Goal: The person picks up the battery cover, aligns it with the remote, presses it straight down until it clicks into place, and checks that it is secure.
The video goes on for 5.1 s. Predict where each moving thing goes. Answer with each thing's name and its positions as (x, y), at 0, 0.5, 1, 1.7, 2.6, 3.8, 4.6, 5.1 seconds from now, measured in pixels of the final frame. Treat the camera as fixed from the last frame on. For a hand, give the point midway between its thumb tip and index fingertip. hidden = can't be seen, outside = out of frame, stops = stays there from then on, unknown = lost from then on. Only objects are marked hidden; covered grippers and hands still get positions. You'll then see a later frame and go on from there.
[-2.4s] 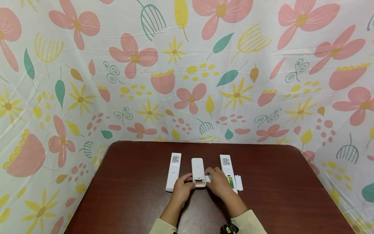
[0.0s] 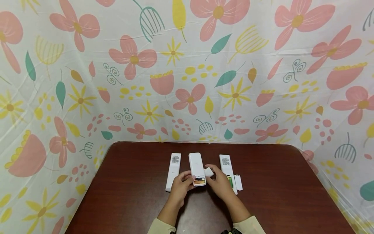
short white rounded remote: (198, 169) (196, 168) (194, 167) (190, 164) stops
square white battery cover: (209, 172) (207, 171) (205, 171) (207, 173) (202, 176) (200, 178) stops
left hand: (200, 174) (199, 173) (196, 171) (193, 168) (193, 168) (194, 169) stops

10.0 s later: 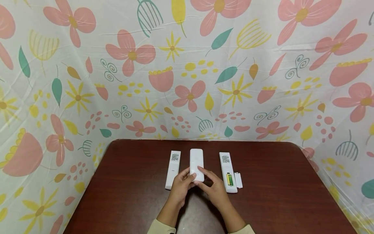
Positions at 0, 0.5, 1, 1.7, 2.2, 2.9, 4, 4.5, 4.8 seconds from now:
left hand: (201, 170) (201, 170) (201, 171) (199, 171) (199, 172) (199, 172) (199, 175) stops
right hand: (203, 175) (205, 172) (209, 169) (210, 169) (211, 169) (210, 170) (210, 173) stops

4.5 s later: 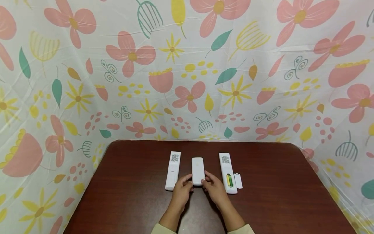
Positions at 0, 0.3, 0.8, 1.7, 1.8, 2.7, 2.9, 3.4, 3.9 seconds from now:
left hand: (198, 178) (198, 179) (199, 179) (199, 179) (199, 179) (198, 179) (199, 179) (201, 176) (205, 176)

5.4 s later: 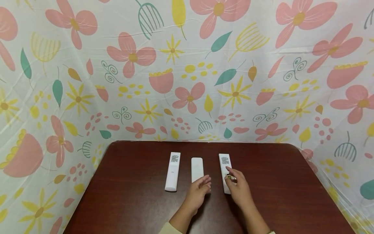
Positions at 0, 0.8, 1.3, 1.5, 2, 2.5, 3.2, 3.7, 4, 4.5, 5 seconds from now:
left hand: (215, 181) (221, 186) (225, 187) (227, 188) (229, 187) (229, 187) (228, 186) (229, 185) (231, 185) (230, 186) (228, 183)
right hand: (232, 172) (243, 175) (245, 178) (245, 178) (245, 178) (244, 180) (243, 180) (243, 182) (240, 183) (239, 182) (239, 179)

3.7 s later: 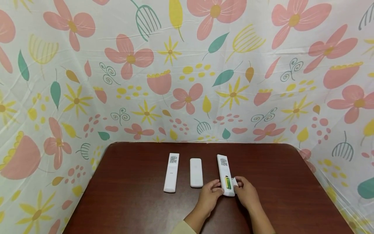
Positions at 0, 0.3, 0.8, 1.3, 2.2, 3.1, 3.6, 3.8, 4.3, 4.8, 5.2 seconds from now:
long white remote with printed label: (226, 175) (225, 175) (223, 174) (222, 172) (215, 168) (207, 165) (202, 163) stops
narrow white battery cover with tabs: (235, 183) (233, 184) (232, 184) (231, 182) (224, 178) (215, 176) (212, 173) (211, 172) (210, 170) (207, 169) (204, 170)
left hand: (228, 185) (229, 186) (228, 186) (227, 184) (218, 181) (210, 177) (205, 175) stops
right hand: (241, 182) (239, 183) (238, 182) (237, 180) (230, 175) (222, 172) (217, 170) (217, 169) (216, 166) (213, 165) (211, 165)

